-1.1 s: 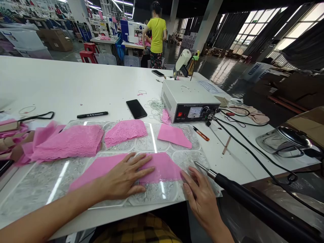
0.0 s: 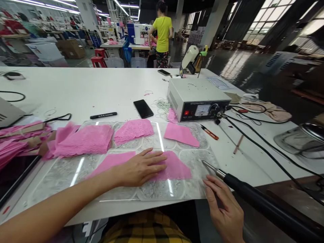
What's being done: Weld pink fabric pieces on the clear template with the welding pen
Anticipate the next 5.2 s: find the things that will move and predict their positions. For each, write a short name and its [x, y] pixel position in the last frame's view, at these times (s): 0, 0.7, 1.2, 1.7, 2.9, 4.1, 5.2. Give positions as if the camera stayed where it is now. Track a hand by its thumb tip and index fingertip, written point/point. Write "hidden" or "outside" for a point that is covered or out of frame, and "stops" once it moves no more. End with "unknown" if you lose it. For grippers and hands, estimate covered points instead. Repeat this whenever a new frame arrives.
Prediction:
black welding pen with metal tip: [273, 209] [284, 204] [271, 191] [261, 188] hidden [154, 192] [145, 195]
left hand: [155, 175]/[166, 168] [168, 190]/[180, 177] [170, 192]/[179, 179] [170, 193]/[180, 179] [140, 177]/[156, 173] [141, 179]/[155, 179] [127, 176]/[140, 170]
right hand: [206, 190]/[203, 183] [260, 188]/[268, 174] [269, 186]/[260, 181] [254, 181]/[247, 176] unknown

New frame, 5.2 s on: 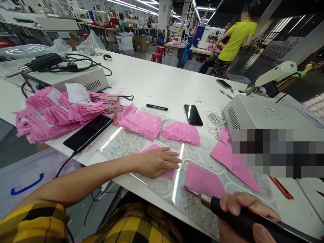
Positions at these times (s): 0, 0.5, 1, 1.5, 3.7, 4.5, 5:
black welding pen with metal tip: [261, 228] [239, 211] [234, 205] [231, 202] [221, 195] [238, 200] [225, 196]
left hand: [169, 170]/[181, 171] [161, 186]/[173, 174] [161, 188]/[172, 174] [161, 188]/[172, 174] [144, 158]/[150, 159] [145, 159]/[156, 158] [144, 156]/[156, 156]
right hand: [255, 219]/[250, 211] [233, 205]/[229, 196] [226, 200]/[223, 192] [221, 196]/[219, 192] [223, 194]/[219, 186] [224, 191]/[219, 180] [227, 194]/[223, 186]

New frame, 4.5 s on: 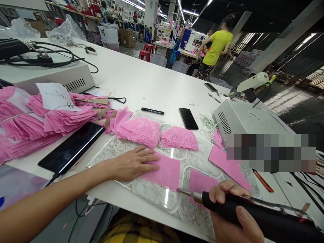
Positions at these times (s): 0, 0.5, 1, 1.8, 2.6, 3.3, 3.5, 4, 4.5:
black welding pen with metal tip: [256, 216] [239, 209] [216, 198] [176, 179] [178, 176] [201, 171] [208, 166] [201, 160] [203, 162]
left hand: [147, 171]/[159, 169] [146, 169]/[159, 167] [136, 165]/[153, 169] [138, 168]/[153, 173] [138, 165]/[153, 170] [131, 170]/[145, 168] [130, 179]/[143, 175] [135, 182]/[145, 174] [133, 184]/[143, 176]

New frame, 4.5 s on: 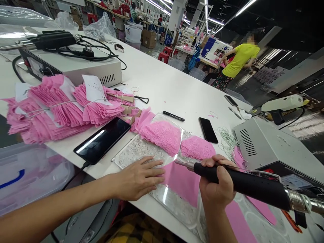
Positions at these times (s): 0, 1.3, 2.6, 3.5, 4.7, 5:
black welding pen with metal tip: [246, 184] [237, 183] [283, 199] [291, 206] [303, 226] [303, 224]
left hand: [156, 187]/[165, 181] [148, 184]/[160, 182] stops
right hand: [217, 166]/[220, 165] [213, 168]/[215, 167] [249, 176]/[248, 173] [256, 181]/[256, 179] [263, 198]/[265, 196] [263, 198]/[265, 197]

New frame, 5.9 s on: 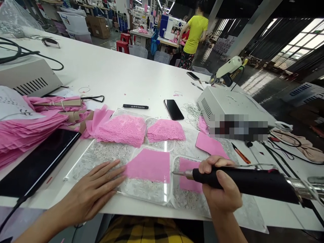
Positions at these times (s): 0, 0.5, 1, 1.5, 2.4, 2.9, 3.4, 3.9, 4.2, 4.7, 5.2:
black welding pen with metal tip: [246, 182] [267, 170] [267, 166] [304, 186] [291, 182] [290, 183] [250, 165] [254, 167] [255, 170] [260, 174] [255, 173]
left hand: [111, 187]/[127, 176] [179, 188]/[187, 182] [187, 189]/[194, 182] [201, 190]/[204, 176] [205, 196]/[204, 178] [200, 199]/[199, 182] [190, 202]/[191, 187] [190, 203]/[192, 188] [189, 202]/[191, 190] stops
right hand: [221, 172]/[220, 167] [236, 158]/[237, 155] [237, 154]/[238, 151] [274, 171]/[272, 165] [261, 168]/[261, 164] [258, 168]/[259, 164] [223, 154]/[225, 152] [228, 158]/[228, 154] [229, 162]/[229, 158] [234, 167]/[233, 162] [230, 167]/[228, 164]

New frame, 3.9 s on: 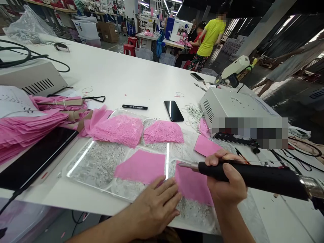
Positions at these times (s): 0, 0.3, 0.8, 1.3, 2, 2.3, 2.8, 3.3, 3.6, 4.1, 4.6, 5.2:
black welding pen with metal tip: [251, 177] [251, 180] [258, 185] [251, 184] [272, 185] [271, 184] [288, 192] [310, 201] [323, 218] [314, 209] outside outside
left hand: [180, 210]/[185, 195] [180, 209]/[183, 196] [178, 209]/[182, 199] [179, 208]/[182, 198] [179, 208]/[184, 192] [180, 209]/[185, 192] [181, 206]/[186, 192] [178, 203]/[186, 191] [175, 202]/[185, 191] stops
right hand: [223, 164]/[223, 160] [224, 169]/[223, 164] [229, 175]/[228, 169] [224, 175]/[223, 171] [241, 169]/[242, 167] [238, 167]/[239, 167] [255, 174]/[257, 173] [268, 178]/[267, 176] [282, 191]/[281, 190] [273, 184]/[273, 184] [301, 210]/[299, 205] [315, 220]/[311, 215]

